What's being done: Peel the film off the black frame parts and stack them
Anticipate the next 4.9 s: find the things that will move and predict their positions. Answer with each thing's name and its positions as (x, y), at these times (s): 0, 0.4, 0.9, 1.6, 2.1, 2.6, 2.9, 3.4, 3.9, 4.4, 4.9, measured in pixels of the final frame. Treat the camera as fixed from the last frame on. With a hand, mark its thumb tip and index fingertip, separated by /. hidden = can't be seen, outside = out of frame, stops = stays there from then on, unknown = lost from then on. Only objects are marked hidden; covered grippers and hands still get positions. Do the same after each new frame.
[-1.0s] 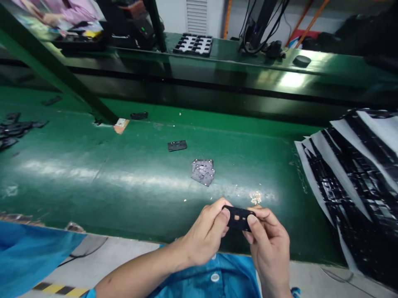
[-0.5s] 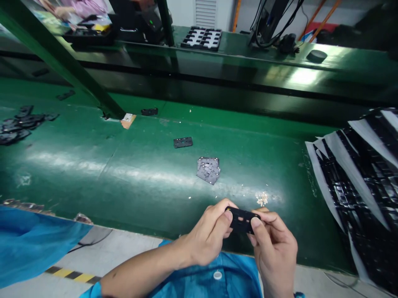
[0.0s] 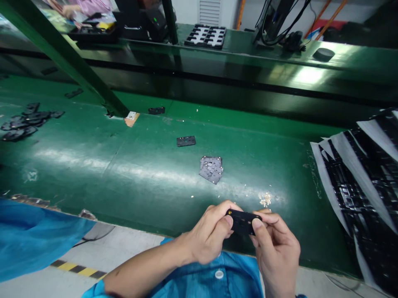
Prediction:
black frame part with cutouts: (243, 222) (243, 222) (242, 225) (239, 226) (237, 222) (233, 217) (257, 205) (288, 201) (288, 201) (281, 200) (270, 201)
left hand: (236, 214)/(242, 224) (232, 210)/(236, 224) (231, 210)/(233, 226) (227, 211)/(226, 227) (227, 209)/(225, 224) (223, 204)/(222, 219) (223, 209)/(225, 217) (195, 210)/(201, 192) (257, 226)/(254, 201) (252, 200)/(248, 205) (251, 202)/(246, 209)
right hand: (254, 218)/(253, 219) (253, 219)/(252, 223) (251, 225)/(252, 227) (248, 226)/(248, 227) (247, 218)/(247, 219) (241, 217)/(241, 218) (264, 209)/(269, 208) (296, 205)/(306, 207) (296, 204)/(307, 208) (294, 205)/(297, 203) (285, 204)/(285, 203)

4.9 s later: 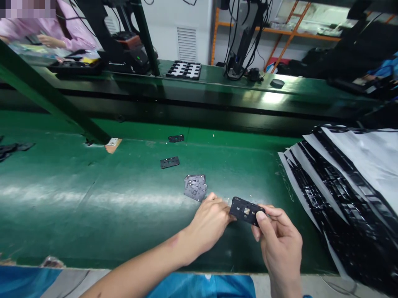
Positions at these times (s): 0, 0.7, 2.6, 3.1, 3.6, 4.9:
black frame part with cutouts: (247, 211) (233, 215) (253, 203) (198, 204) (191, 202) (191, 202)
black frame part with gold tabs: (177, 138) (177, 138) (177, 138) (177, 138) (177, 138) (220, 196)
left hand: (233, 215)/(230, 222) (223, 198)/(223, 207) (236, 229)/(228, 231) (196, 201)/(196, 201) (190, 175)/(189, 172) (226, 203)/(218, 208)
right hand: (258, 211)/(259, 210) (245, 213)/(244, 213) (261, 207)/(266, 202) (206, 205)/(206, 202) (216, 205)/(216, 197) (239, 205)/(239, 198)

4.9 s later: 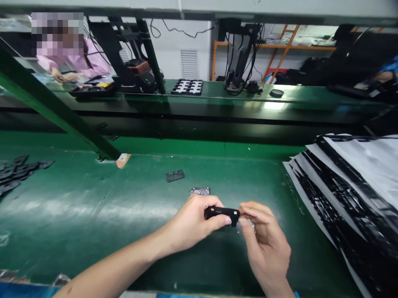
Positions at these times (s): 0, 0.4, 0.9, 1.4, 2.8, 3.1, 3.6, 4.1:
black frame part with gold tabs: (223, 215) (229, 240) (230, 245) (230, 245) (233, 239) (232, 233) (233, 236) (230, 243)
left hand: (231, 220)/(223, 225) (235, 237)/(234, 247) (237, 242)/(235, 256) (238, 239)/(235, 253) (241, 235)/(238, 249) (238, 234)/(235, 240) (237, 236)/(239, 240) (241, 247)/(250, 255)
right hand: (244, 221)/(243, 214) (249, 242)/(243, 240) (251, 247)/(242, 244) (251, 244)/(242, 246) (254, 246)/(250, 252) (280, 220)/(284, 214) (261, 237)/(256, 230) (244, 239)/(234, 241)

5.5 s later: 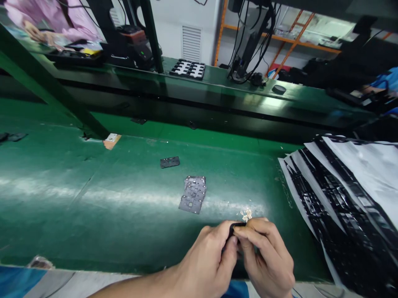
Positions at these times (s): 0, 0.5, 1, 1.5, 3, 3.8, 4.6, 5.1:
black frame part with gold tabs: (236, 229) (235, 229) (235, 229) (233, 228) (229, 229) (230, 232) (225, 232) (225, 231)
left hand: (241, 241)/(253, 237) (240, 241)/(250, 237) (238, 229)/(242, 235) (232, 218)/(238, 230) (229, 224)/(231, 241) (228, 229)/(228, 249) (219, 221)/(221, 240) (218, 218)/(219, 238)
right hand: (243, 231)/(235, 234) (243, 231)/(233, 232) (253, 232)/(247, 241) (264, 220)/(259, 216) (247, 227)/(237, 227) (245, 225)/(238, 233) (236, 227)/(230, 231) (235, 226)/(230, 231)

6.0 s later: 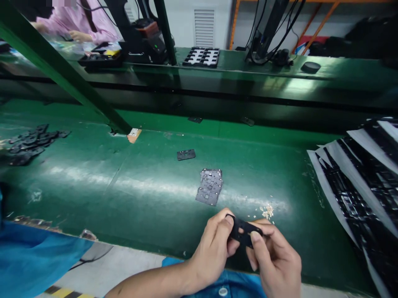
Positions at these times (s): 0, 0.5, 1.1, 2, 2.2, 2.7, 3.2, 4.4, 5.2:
black frame part with gold tabs: (243, 232) (242, 230) (225, 227) (214, 201) (206, 193) stops
black frame part with gold tabs: (248, 122) (248, 122) (248, 122) (248, 122) (248, 122) (266, 117) (272, 115) (226, 115) (254, 192)
black frame part: (195, 120) (195, 120) (195, 120) (195, 120) (195, 120) (195, 120) (195, 120) (201, 103) (218, 174)
left hand: (232, 214)/(232, 236) (234, 213)/(230, 232) (218, 216)/(218, 220) (212, 203)/(222, 169) (212, 202)/(220, 174) (206, 199)/(209, 187) (201, 187)/(211, 174) (206, 110)/(203, 108) (223, 161)/(216, 161)
right hand: (254, 229)/(248, 232) (251, 227)/(246, 230) (234, 228)/(229, 223) (251, 208)/(246, 198) (269, 170)/(264, 166) (268, 119)/(274, 114) (262, 123)/(265, 120) (224, 121)/(227, 123) (227, 190)/(238, 199)

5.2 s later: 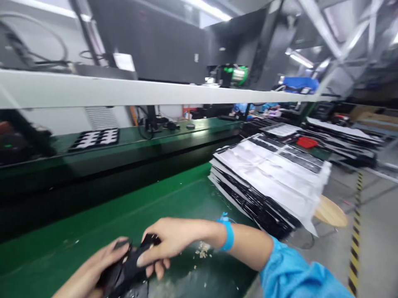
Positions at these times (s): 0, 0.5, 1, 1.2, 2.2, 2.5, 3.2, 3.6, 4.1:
black frame part with gold tabs: (138, 261) outside outside outside outside outside outside outside outside
black frame part: (115, 265) (84, 291) outside outside outside stops
right hand: (137, 271)/(149, 270) outside (195, 279)/(198, 285) (199, 274)/(200, 278) outside outside outside outside outside

